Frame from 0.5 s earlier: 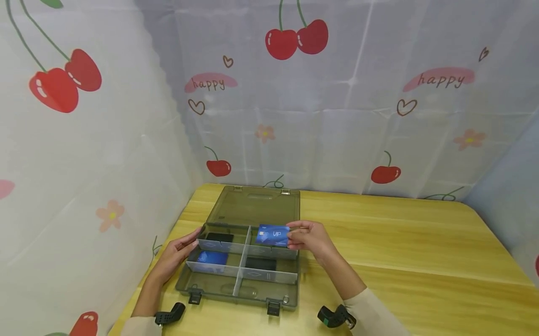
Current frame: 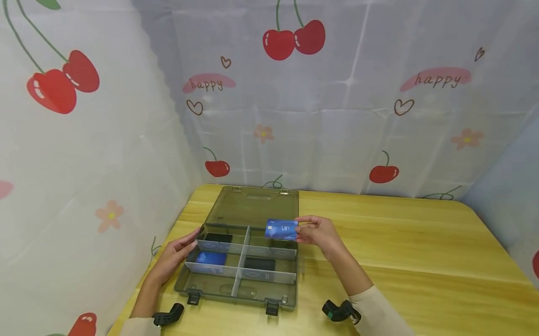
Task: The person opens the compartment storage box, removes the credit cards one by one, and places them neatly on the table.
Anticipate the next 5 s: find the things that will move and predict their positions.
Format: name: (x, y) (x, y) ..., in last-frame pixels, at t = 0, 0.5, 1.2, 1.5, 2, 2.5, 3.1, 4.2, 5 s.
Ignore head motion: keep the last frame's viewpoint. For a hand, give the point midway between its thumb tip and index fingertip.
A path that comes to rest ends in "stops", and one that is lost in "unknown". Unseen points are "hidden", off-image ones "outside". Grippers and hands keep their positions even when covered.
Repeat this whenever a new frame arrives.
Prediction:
blue VIP card: (281, 230) (288, 226) (299, 219) (304, 216) (311, 213) (319, 213) (327, 214) (334, 222) (333, 222)
right hand: (298, 225) (305, 222) (315, 215) (320, 213) (328, 211) (336, 211) (343, 212) (349, 218) (350, 219)

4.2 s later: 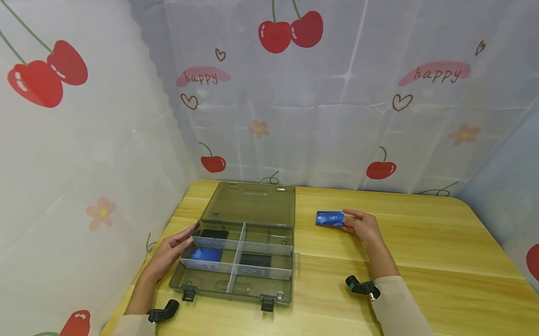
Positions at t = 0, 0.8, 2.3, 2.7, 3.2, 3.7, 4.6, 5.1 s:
right hand: (345, 215) (347, 215) (352, 213) (352, 207) (345, 203) (335, 202) (309, 208) (294, 219)

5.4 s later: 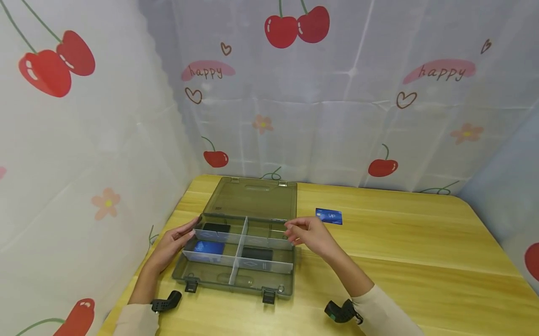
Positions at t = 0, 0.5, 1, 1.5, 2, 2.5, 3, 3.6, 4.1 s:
right hand: (289, 226) (283, 239) (279, 245) (274, 247) stops

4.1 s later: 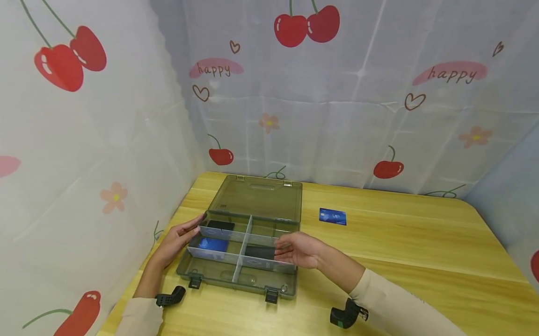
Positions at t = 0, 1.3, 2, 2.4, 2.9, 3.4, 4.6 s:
black card: (260, 254) (257, 250) (257, 249) (257, 248) (257, 248) (258, 248) (263, 238)
right hand: (278, 243) (269, 243) (265, 244) (265, 245) (266, 242) (269, 241) (279, 234)

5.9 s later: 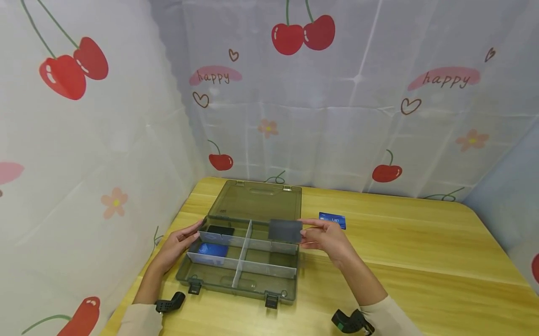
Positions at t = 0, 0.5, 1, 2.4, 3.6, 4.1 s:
black card: (286, 231) (292, 227) (301, 222) (321, 213) (337, 210) (343, 209)
right hand: (303, 227) (310, 224) (317, 220) (339, 211) (356, 208) (362, 209)

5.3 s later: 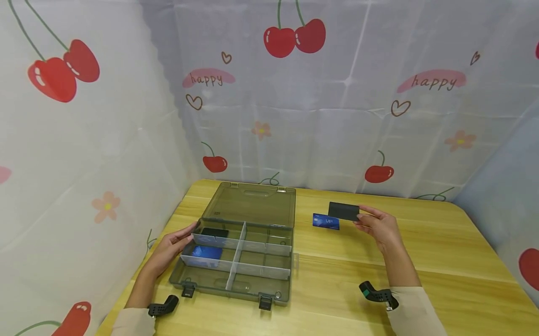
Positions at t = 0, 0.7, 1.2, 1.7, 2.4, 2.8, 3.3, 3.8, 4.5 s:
black card: (344, 211) (349, 214) (353, 216) (355, 220) (355, 223) stops
right hand: (362, 210) (367, 213) (370, 215) (372, 219) stops

